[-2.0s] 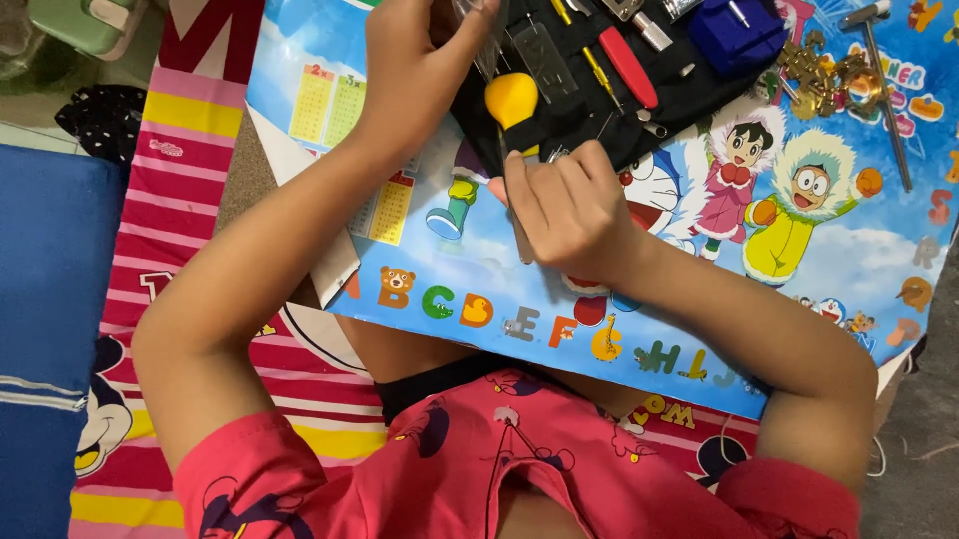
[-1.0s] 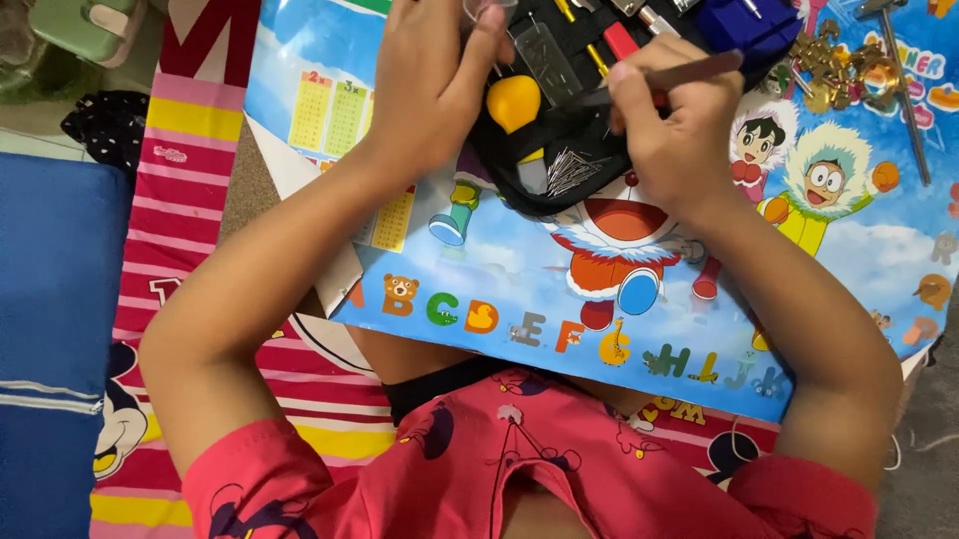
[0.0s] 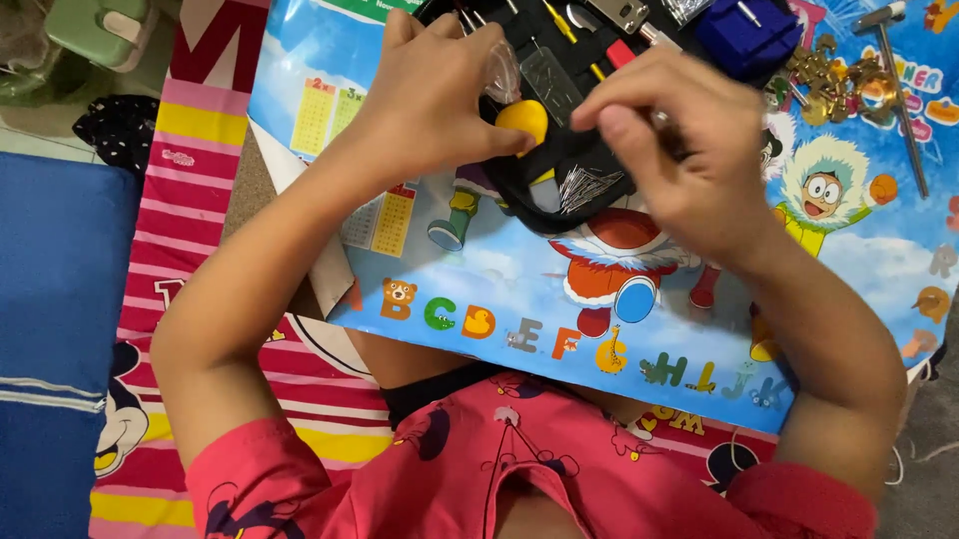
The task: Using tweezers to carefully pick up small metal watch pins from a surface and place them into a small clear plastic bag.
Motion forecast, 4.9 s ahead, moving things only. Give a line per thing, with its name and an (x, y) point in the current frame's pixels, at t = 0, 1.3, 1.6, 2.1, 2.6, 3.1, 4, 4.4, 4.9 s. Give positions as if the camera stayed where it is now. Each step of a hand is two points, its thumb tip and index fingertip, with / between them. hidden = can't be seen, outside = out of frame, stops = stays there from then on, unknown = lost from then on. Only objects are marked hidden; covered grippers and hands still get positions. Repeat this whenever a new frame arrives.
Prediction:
metal tweezers: (653, 117) (561, 176) (563, 174) (560, 167) (557, 165) (556, 165) (570, 164) (586, 153) (585, 156)
small open clear plastic bag: (501, 70) (464, 51) (405, 14) (422, 53) (437, 85) (418, 39) (467, 52) (482, 75) (462, 50)
yellow-handled pry knife: (526, 138) (506, 146) (473, 92) (454, 118) (463, 116) (480, 40) (500, 58) stops
black zippered tool case: (602, 87) (585, 94) stops
left hand: (520, 138)/(493, 70) (493, 143)/(468, 72) (467, 93)/(451, 21) (445, 27)/(444, 30) (440, 128)/(444, 80) (464, 45)/(444, 30) (496, 72)/(485, 25) (508, 110)/(491, 66) (494, 77)/(492, 25)
right hand: (602, 117)/(586, 123) (566, 188)/(550, 172) (561, 192)/(545, 174) (559, 177)/(531, 165) (553, 177)/(531, 165) (556, 174)/(530, 153) (528, 157)/(534, 156) (529, 154)/(555, 158) (529, 160)/(551, 168)

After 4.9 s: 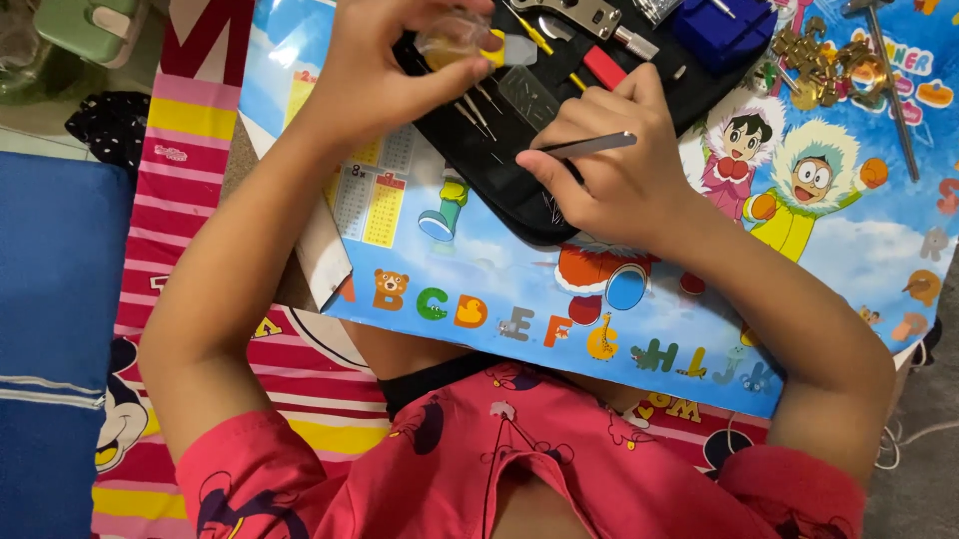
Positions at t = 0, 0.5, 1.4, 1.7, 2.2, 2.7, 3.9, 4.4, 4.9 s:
metal tweezers: (578, 147) (577, 144) (752, 70) (686, 53) (544, 112) (513, 130) hidden hidden hidden
small open clear plastic bag: (453, 40) (476, 37) (506, 104) (475, 56) (430, 24) (433, 20) (408, 4) (425, 6) (482, 82)
flat clear packet of pins: (527, 96) (527, 96) (527, 96) (527, 96) (527, 96) (491, 103) hidden hidden hidden
left hand: (485, 68)/(481, 14) (494, 63)/(466, 15) (525, 131)/outside (508, 76)/outside (450, 1)/outside (454, 3)/outside outside (456, 17)/outside (493, 112)/outside
right hand: (521, 151)/(544, 159) (520, 143)/(541, 162) (680, 53)/(663, 113) (672, 43)/(640, 30) (530, 121)/(564, 99) (516, 121)/(520, 90) unknown

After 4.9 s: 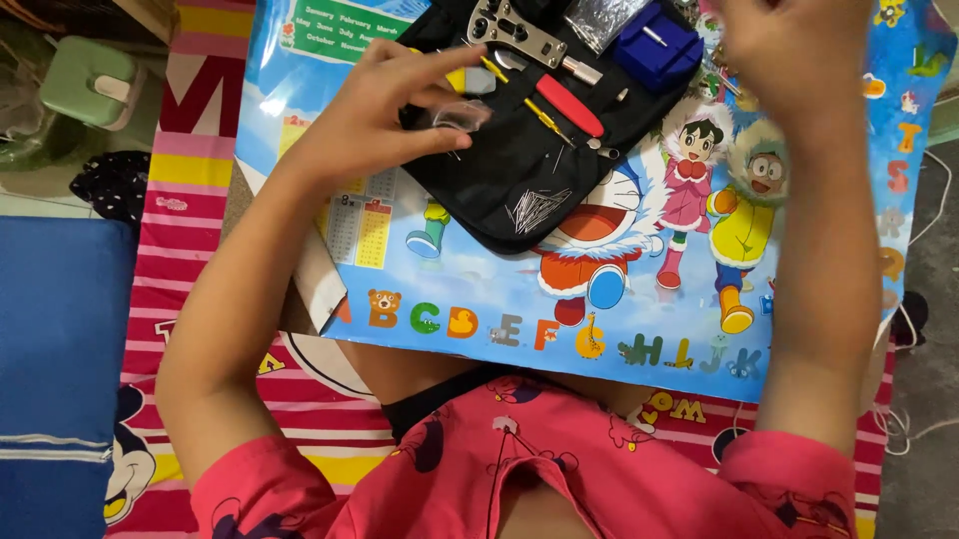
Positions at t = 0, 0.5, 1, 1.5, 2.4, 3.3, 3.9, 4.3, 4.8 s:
metal tweezers: hidden (513, 175) (565, 160) (575, 183) (581, 174) (579, 172) (576, 177) (549, 208) (509, 228)
small open clear plastic bag: (456, 118) (474, 120) (485, 133) (486, 167) (438, 109) (437, 112) (438, 114) (435, 111) (449, 115)
left hand: (468, 143)/(479, 46) (481, 150)/(506, 82) (481, 153)/(512, 72) (480, 204)/(527, 133) (441, 141)/(458, 79) (441, 137)/(454, 79) (441, 136)/(452, 82) (441, 131)/(453, 77) (455, 132)/(468, 87)

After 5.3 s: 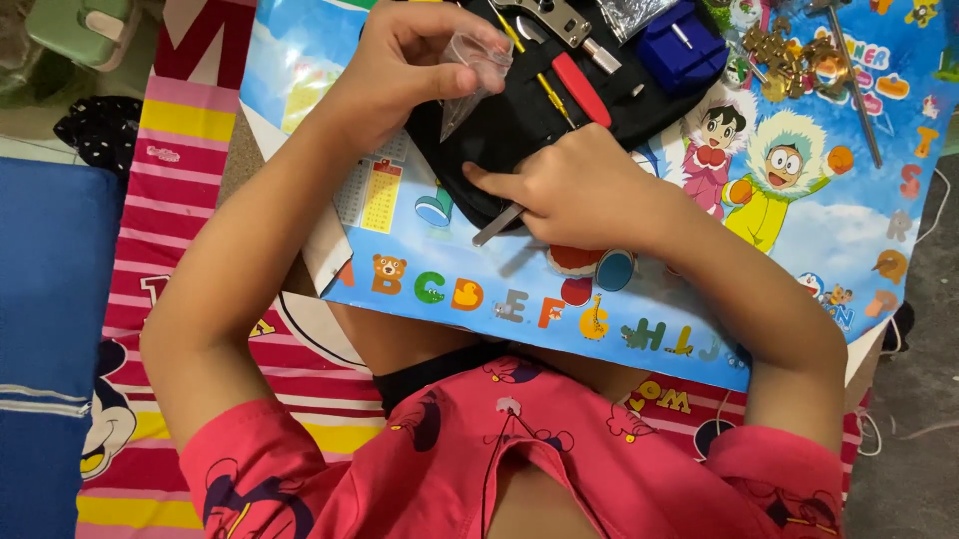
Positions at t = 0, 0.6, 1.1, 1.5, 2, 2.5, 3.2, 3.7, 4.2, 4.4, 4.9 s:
metal tweezers: (509, 216) (509, 226) (550, 186) (589, 153) (638, 86) (651, 100) (656, 108) (643, 94) (718, 52) (724, 68) (702, 96)
small open clear plastic bag: (474, 76) (478, 85) (478, 82) (481, 85) (493, 91) (506, 122) (522, 142) (524, 135) (520, 134) stops
small metal watch pin: (577, 138) (577, 138) (577, 138) (577, 138) (577, 138) (577, 138) (577, 138) (577, 138) (571, 109) (566, 127) hidden
left hand: (480, 91)/(496, 48) (487, 98)/(504, 56) (486, 101)/(504, 52) (482, 118)/(501, 53) (491, 132)/(514, 58) (494, 158)/(523, 104) (513, 176)/(521, 138) (518, 174)/(520, 139) (516, 173)/(520, 140) (516, 175)/(518, 137) (515, 167)/(525, 134)
right hand: (533, 202)/(474, 167) (527, 197)/(475, 171) (590, 170)/(527, 154) (629, 145)/(593, 119) (607, 114)/(599, 118) (615, 122)/(624, 117) (621, 127)/(624, 121) (605, 111)/(633, 114) (659, 65)/(660, 73) (655, 87)/(655, 92) (623, 124)/(634, 131)

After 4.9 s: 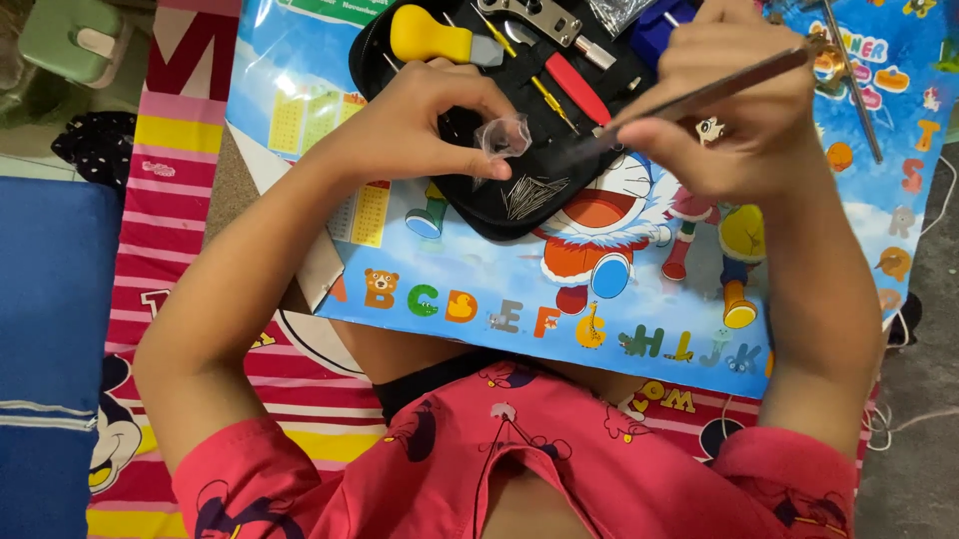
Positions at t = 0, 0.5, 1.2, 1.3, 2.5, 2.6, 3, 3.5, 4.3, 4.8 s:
metal tweezers: (689, 102) (599, 146) (617, 129) (635, 120) (632, 108) (621, 116) (610, 131) (682, 112) (606, 388) (585, 417)
right hand: (609, 132)/(621, 139) (565, 159)/(580, 164) (579, 145)/(601, 154) (588, 136)/(618, 151) (592, 136)/(606, 138) (582, 146)/(592, 147) (577, 155)/(589, 158) (606, 132)/(612, 112) (597, 436)/(604, 369) (597, 430)/(594, 428)

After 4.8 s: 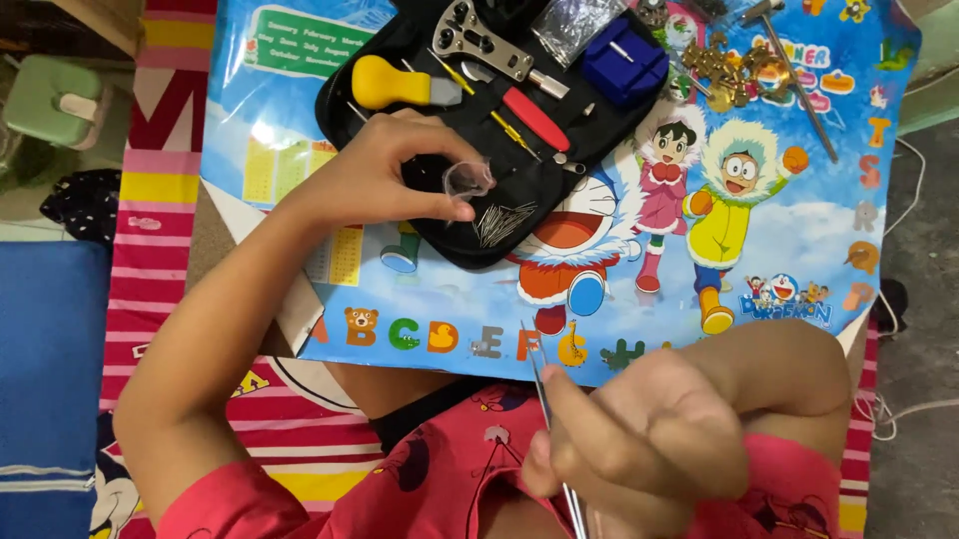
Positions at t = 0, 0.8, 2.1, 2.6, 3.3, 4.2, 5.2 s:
metal tweezers: (554, 434) (556, 441) (554, 150) (553, 168) (617, 146) (567, 181) (573, 154)
right hand: (562, 446)/(568, 444) (559, 423)/(555, 436) (526, 178)/(536, 168) (520, 181)/(551, 183) (553, 149)/(585, 171) (544, 187)/(567, 184) (548, 174)/(569, 174)

